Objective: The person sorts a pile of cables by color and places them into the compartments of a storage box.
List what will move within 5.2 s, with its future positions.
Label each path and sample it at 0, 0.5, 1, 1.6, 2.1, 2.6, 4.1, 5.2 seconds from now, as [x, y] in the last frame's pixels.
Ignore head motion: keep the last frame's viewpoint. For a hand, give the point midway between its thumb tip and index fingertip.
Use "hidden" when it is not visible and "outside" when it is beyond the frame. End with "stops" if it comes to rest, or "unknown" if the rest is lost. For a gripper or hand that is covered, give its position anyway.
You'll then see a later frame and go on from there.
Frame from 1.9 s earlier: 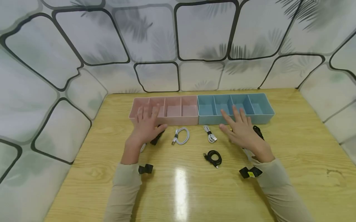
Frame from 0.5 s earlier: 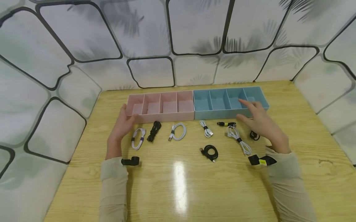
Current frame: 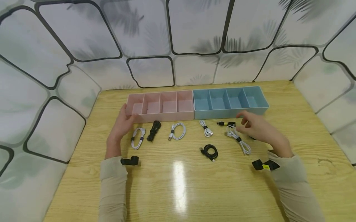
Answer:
round coiled black cable: [210, 152] [210, 152] [208, 151] [203, 153] [184, 140] [168, 125] [141, 103] [134, 111]
right hand: [234, 123] [212, 144] [206, 148] [203, 146] [186, 135] [171, 121] [144, 101] [134, 105]

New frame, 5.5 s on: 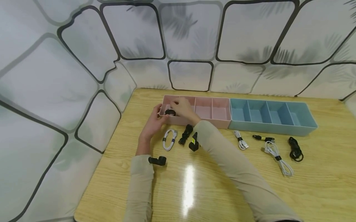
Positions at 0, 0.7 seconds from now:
right hand: [171, 106] [189, 97]

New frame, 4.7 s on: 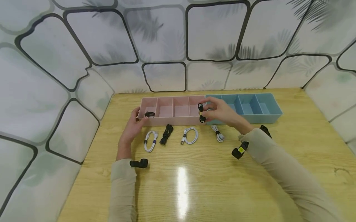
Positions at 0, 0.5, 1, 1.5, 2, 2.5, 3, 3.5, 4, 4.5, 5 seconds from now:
small black cable with yellow tie: [201, 113] [190, 112] [182, 108] [172, 106] [165, 107] [164, 108] [169, 106] [171, 105] [165, 110] stops
right hand: [200, 109] [189, 106] [181, 103] [171, 102] [165, 102] [164, 103] [168, 101] [171, 101] [173, 100] [178, 97] [208, 86]

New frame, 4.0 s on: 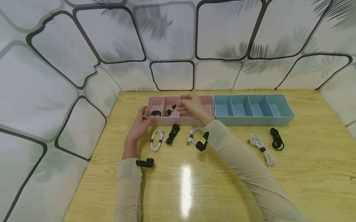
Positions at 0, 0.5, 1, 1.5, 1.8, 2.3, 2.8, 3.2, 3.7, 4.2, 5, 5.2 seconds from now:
looped black cable bundle: [276, 139] [276, 139] [276, 139] [276, 139] [276, 139] [276, 139] [278, 138] [277, 139] [277, 137] [275, 131] [272, 128] [273, 128]
right hand: [180, 99] [186, 96] [217, 86] [256, 90] [276, 100] [278, 115] [271, 131] [268, 134] [272, 131] [273, 125] [271, 123] [270, 122]

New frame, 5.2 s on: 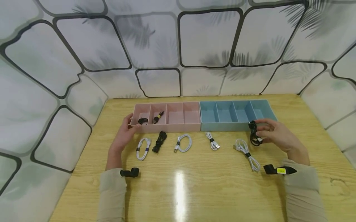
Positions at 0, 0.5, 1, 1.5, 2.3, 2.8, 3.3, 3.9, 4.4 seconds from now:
looped black cable bundle: [255, 133] [253, 131] [243, 124] [234, 123] [217, 119] [204, 120] [192, 118] [183, 113] [182, 111]
right hand: [254, 127] [254, 124] [244, 117] [235, 116] [218, 112] [204, 114] [193, 111] [184, 108] [183, 107]

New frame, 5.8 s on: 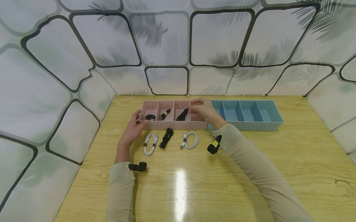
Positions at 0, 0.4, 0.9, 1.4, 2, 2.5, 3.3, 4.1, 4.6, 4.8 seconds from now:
right hand: [190, 105] [190, 105] [191, 105] [192, 104] [188, 109] [183, 117] [166, 131] [166, 133] [168, 131] [169, 130]

